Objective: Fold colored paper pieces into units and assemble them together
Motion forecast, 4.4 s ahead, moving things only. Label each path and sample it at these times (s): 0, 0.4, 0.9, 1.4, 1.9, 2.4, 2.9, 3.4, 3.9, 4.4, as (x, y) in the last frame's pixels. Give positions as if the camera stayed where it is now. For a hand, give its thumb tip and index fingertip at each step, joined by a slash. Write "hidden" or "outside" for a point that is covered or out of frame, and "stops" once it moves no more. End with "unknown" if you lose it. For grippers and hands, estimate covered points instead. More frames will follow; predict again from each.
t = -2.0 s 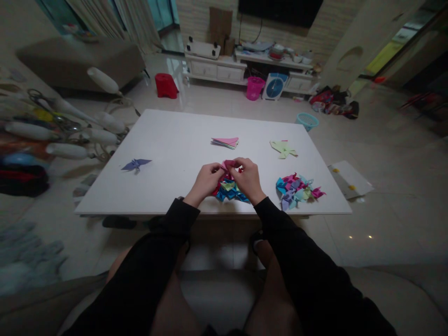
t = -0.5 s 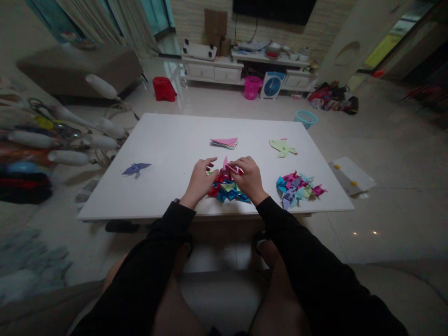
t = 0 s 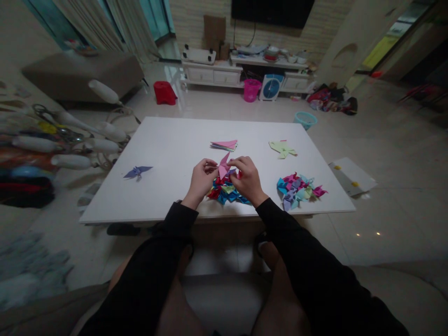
pink paper crane: (223, 167) (224, 168) (221, 173) (221, 174) (225, 176) (283, 177) (317, 195) (311, 192) (321, 191) (321, 191)
left hand: (223, 169)/(216, 167) (219, 169)/(216, 162) (215, 173)/(219, 163) (216, 174)/(218, 165) (219, 176)/(219, 165) (218, 173)/(219, 164) (223, 171)/(224, 163) (219, 172)/(220, 163) (219, 175)/(222, 167) (195, 175)/(197, 168)
right hand: (234, 173)/(226, 169) (232, 165)/(233, 164) (223, 173)/(225, 171) (223, 173)/(225, 172) (226, 175)/(225, 176) (289, 174)/(287, 174) (318, 198)/(320, 198) (308, 196)/(311, 194) (280, 180)/(279, 179) (203, 192)/(198, 175)

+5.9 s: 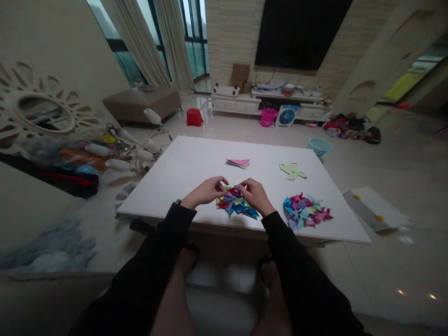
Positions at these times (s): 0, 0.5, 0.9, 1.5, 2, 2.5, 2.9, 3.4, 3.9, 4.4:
purple paper crane: (232, 191) (234, 196) (230, 188) (230, 189) (230, 186) stops
left hand: (225, 194)/(228, 187) (235, 196)/(239, 189) (226, 179)/(227, 179) (234, 185)/(238, 184) (231, 181)/(234, 175) (232, 182)/(233, 182) stops
right hand: (239, 187)/(237, 191) (237, 200)/(236, 199) (237, 189)/(237, 191) (236, 186)/(235, 187) (238, 185)/(238, 186) (238, 182)/(239, 183) (244, 180)/(243, 179) (239, 183)/(241, 176) (240, 182)/(241, 181) (240, 182)/(243, 178)

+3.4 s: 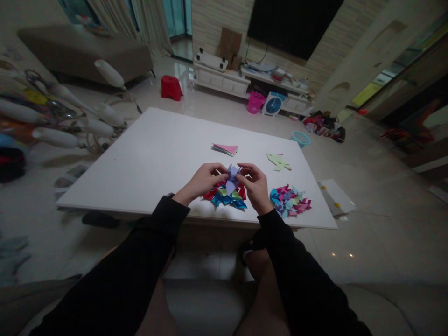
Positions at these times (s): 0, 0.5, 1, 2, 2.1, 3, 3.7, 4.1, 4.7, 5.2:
purple paper crane: (232, 178) (231, 179) (232, 177) (233, 179) (233, 179) (232, 182) (233, 182) (232, 182) (234, 181) (255, 178)
right hand: (236, 175)/(237, 166) (238, 173)/(238, 173) (238, 173)/(241, 169) (240, 172)/(245, 173) (240, 172)/(245, 171) (245, 173)/(244, 171) (234, 179)/(234, 181) (237, 183)/(237, 181) (234, 184)/(236, 186) (257, 177)/(257, 179)

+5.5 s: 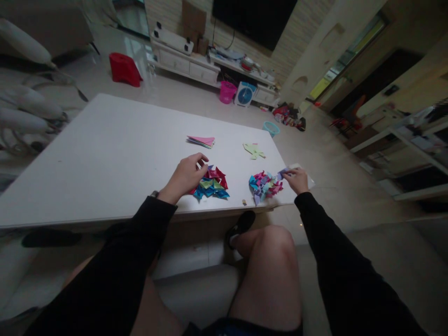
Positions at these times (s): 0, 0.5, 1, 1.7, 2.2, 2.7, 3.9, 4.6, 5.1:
purple paper crane: (285, 174) (284, 193) stops
bunch of blue, pink and green folded paper units: hidden hidden (208, 180) (197, 178) (196, 179) (195, 165) (88, 155) (98, 163) (106, 164)
left hand: (207, 166)/(209, 164) (206, 167)/(208, 165) (205, 166)/(208, 167) (178, 156)/(182, 159) (183, 158)/(187, 160) (172, 160)/(177, 163) (126, 136)/(128, 132) (134, 136)/(135, 133) (126, 137)/(130, 136)
right hand: (282, 175)/(283, 175) (282, 192)/(283, 192) (288, 182)/(288, 185) (205, 194)/(195, 173) (200, 192)/(189, 180) (205, 176)/(199, 170) (91, 160)/(86, 144) (89, 150)/(87, 144) unknown

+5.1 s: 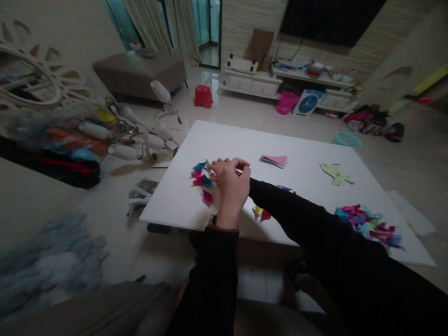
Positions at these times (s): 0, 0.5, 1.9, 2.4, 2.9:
yellow and red folded paper units: (262, 214) (263, 208) (180, 193) (187, 195) (187, 195)
bunch of red, green and blue folded paper units: hidden (311, 218) (311, 211) (321, 225) (319, 229)
left hand: (245, 168)/(248, 167) (273, 229)/(272, 203) (207, 182)/(192, 176) (270, 222)/(271, 194) (281, 218)/(281, 196)

